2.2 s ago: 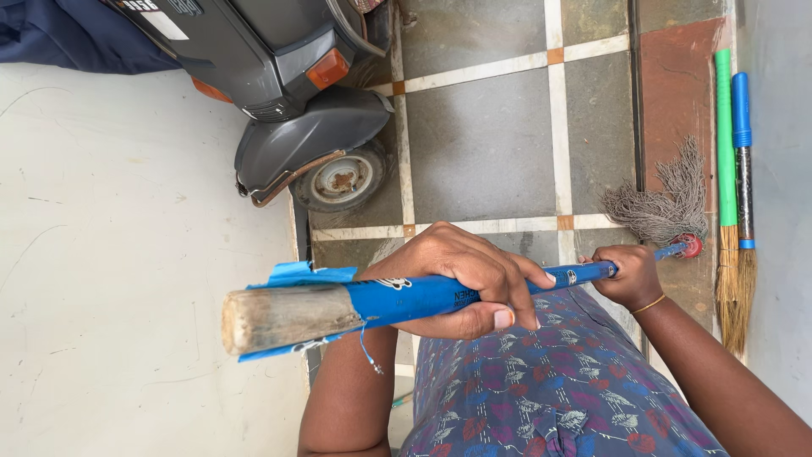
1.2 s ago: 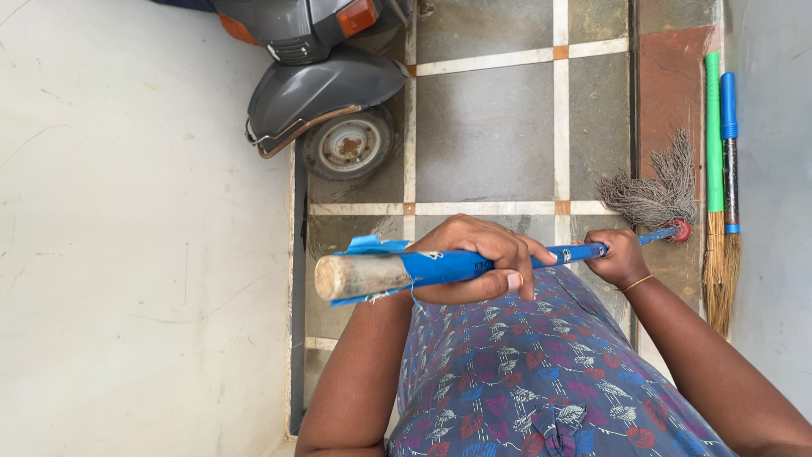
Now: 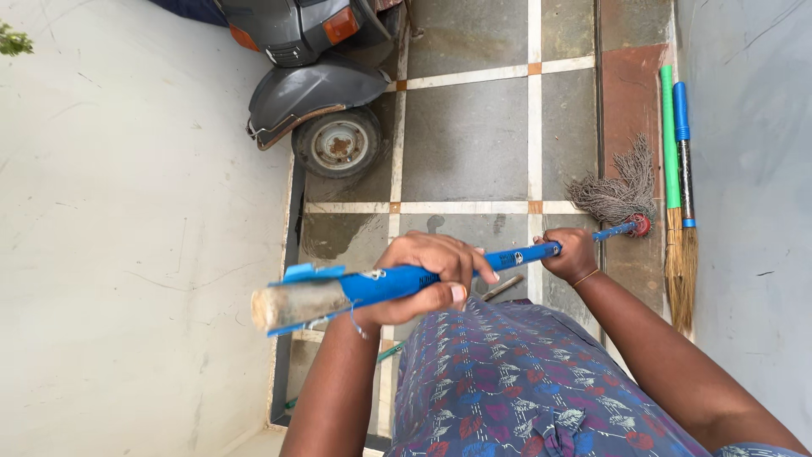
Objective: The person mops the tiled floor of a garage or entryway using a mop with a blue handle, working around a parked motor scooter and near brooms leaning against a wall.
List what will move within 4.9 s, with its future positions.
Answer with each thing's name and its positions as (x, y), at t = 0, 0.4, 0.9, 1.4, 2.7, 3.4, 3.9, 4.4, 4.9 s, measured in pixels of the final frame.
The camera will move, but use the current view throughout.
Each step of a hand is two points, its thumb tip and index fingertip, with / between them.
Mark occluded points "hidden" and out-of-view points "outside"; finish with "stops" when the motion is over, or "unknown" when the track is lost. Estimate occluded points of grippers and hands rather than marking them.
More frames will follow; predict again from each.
string mop with blue handle: (530, 253) (532, 233) (476, 177) (336, 147) (330, 143) (345, 171) (422, 221) (436, 286) (306, 284)
left hand: (463, 290)/(436, 303) (549, 337)/(541, 325) (426, 253)/(424, 245) (277, 179)/(267, 178) (234, 145)/(231, 158) (248, 178)/(244, 182) (335, 238)/(319, 243) (342, 318)/(336, 324) (211, 393)/(207, 388)
right hand: (533, 242)/(553, 253) (508, 216)/(521, 216) (475, 180)/(483, 185) (350, 163)/(356, 158) (381, 162)/(382, 157) (394, 185)/(395, 184) (458, 230)/(459, 228) (470, 279)/(473, 279) (350, 269)/(344, 266)

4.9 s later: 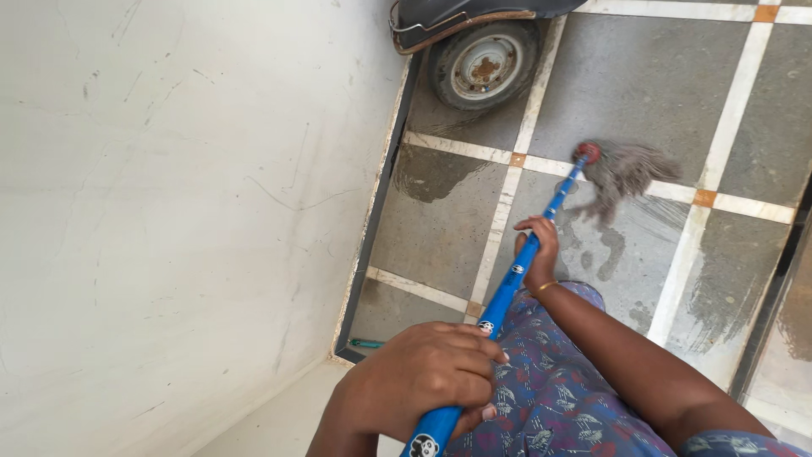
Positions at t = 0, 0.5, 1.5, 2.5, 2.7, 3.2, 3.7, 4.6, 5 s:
string mop with blue handle: (524, 258) (403, 272) (373, 267) (391, 240) (387, 249) (499, 232) (554, 238) (428, 283) (588, 301)
left hand: (485, 421)/(472, 408) (402, 406)/(384, 412) (335, 430)/(314, 439) (366, 387)/(361, 392) (301, 408)/(315, 392) (365, 311)/(377, 302) (479, 372)/(474, 367) outside (451, 448)/(424, 420)
right hand: (522, 236)/(520, 231) (407, 270)/(410, 257) (378, 251)/(369, 236) (399, 224)/(395, 221) (399, 236)/(399, 232) (515, 223)/(516, 222) (563, 210)/(560, 204) (428, 276)/(434, 269) (578, 286)/(585, 284)

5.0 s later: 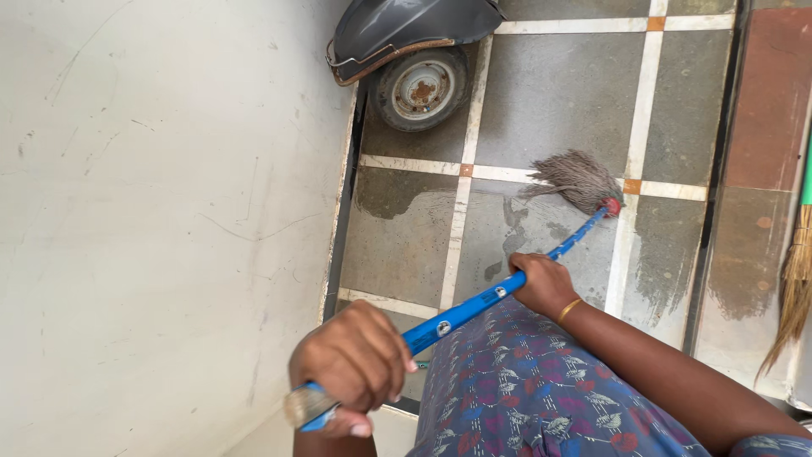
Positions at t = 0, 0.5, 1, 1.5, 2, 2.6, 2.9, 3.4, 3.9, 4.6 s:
string mop with blue handle: (505, 288) (538, 311) (340, 323) (338, 331) (510, 339) (562, 355) (445, 359) (333, 370) (368, 369) (547, 332)
left hand: (364, 425)/(348, 408) (444, 398)/(428, 387) outside outside outside outside outside outside outside (497, 411)/(499, 396)
right hand: (513, 278)/(518, 275) (559, 292)/(561, 288) (358, 297)/(351, 294) (360, 307)/(361, 301) (515, 312)/(518, 310) (564, 319)/(564, 316) (449, 320)/(445, 318) (349, 334)/(340, 329) (396, 334)/(394, 333) (565, 318)/(566, 307)

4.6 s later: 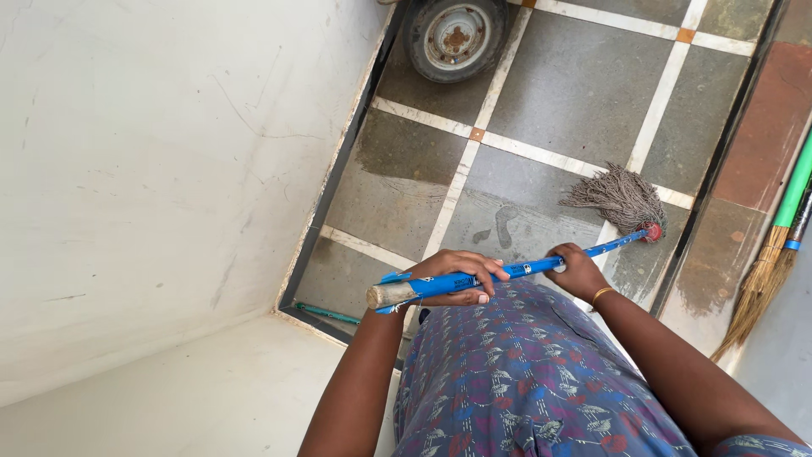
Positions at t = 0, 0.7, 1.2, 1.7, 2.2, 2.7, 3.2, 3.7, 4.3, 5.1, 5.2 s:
string mop with blue handle: (538, 265) (387, 253) (327, 276) (466, 261) (553, 300) (386, 307) (312, 326) (483, 297) (552, 268) (344, 359) (344, 357)
left hand: (487, 307)/(491, 296) (367, 388)/(372, 371) (282, 372)/(283, 370) (366, 306)/(374, 301) (476, 331)/(493, 334) outside (297, 425)/(294, 435) (403, 326)/(415, 321) (529, 349)/(530, 343) outside outside
right hand: (550, 270)/(552, 260) (390, 242)/(392, 225) (335, 270)/(339, 264) (476, 267)/(487, 265) (558, 305)/(562, 300) (390, 284)/(390, 273) (321, 311)/(327, 300) (491, 297)/(501, 295) (537, 236)/(547, 237) (340, 351)/(339, 337) (345, 344)/(343, 335)

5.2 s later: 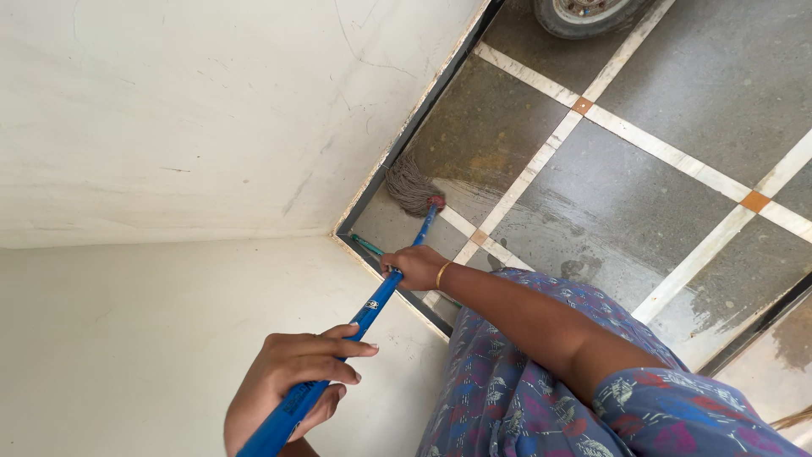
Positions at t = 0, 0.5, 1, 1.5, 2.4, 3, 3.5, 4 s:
string mop with blue handle: (386, 289) (568, 258) (593, 318) (392, 301) (510, 320) (467, 334) (343, 335) (403, 302)
left hand: (337, 389)/(345, 385) (502, 321)/(497, 317) (515, 343)/(519, 351) (377, 455)/(373, 442) (415, 350)/(427, 349) (392, 456)/(389, 453) outside (314, 440)/(322, 449)
right hand: (388, 281)/(388, 273) (571, 244)/(576, 237) (604, 320)/(605, 307) (388, 287)/(389, 284) (532, 327)/(530, 309) (472, 306)/(473, 301) (356, 325)/(346, 325) (423, 293)/(421, 284)

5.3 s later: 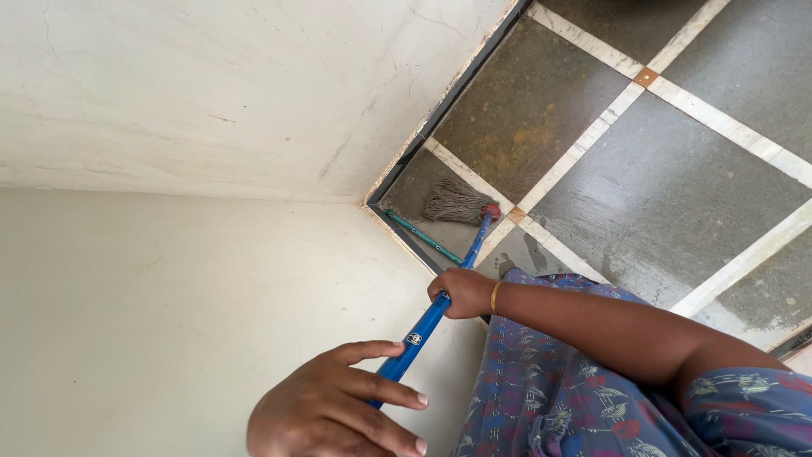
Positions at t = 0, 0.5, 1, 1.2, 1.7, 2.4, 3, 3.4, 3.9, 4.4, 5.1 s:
string mop with blue handle: (433, 315) (467, 329) (408, 285) (413, 282) (584, 261) (530, 226) (399, 284) (463, 180) (552, 130) (454, 280) (517, 303)
left hand: outside outside/(370, 447) (369, 402)/(379, 408) (289, 387)/(324, 400) (504, 306)/(517, 308) (468, 332)/(483, 329) (391, 390)/(384, 378) (468, 270)/(473, 256) (545, 207)/(546, 200) (503, 388)/(508, 374) outside/(531, 440)
right hand: (444, 310)/(441, 307) (482, 320)/(475, 314) (414, 274)/(410, 266) (427, 276)/(427, 272) (603, 263)/(602, 255) (537, 204)/(532, 202) (414, 284)/(412, 278) (472, 181)/(468, 172) (551, 128)/(546, 125) (448, 266)/(443, 266) (521, 286)/(521, 281)

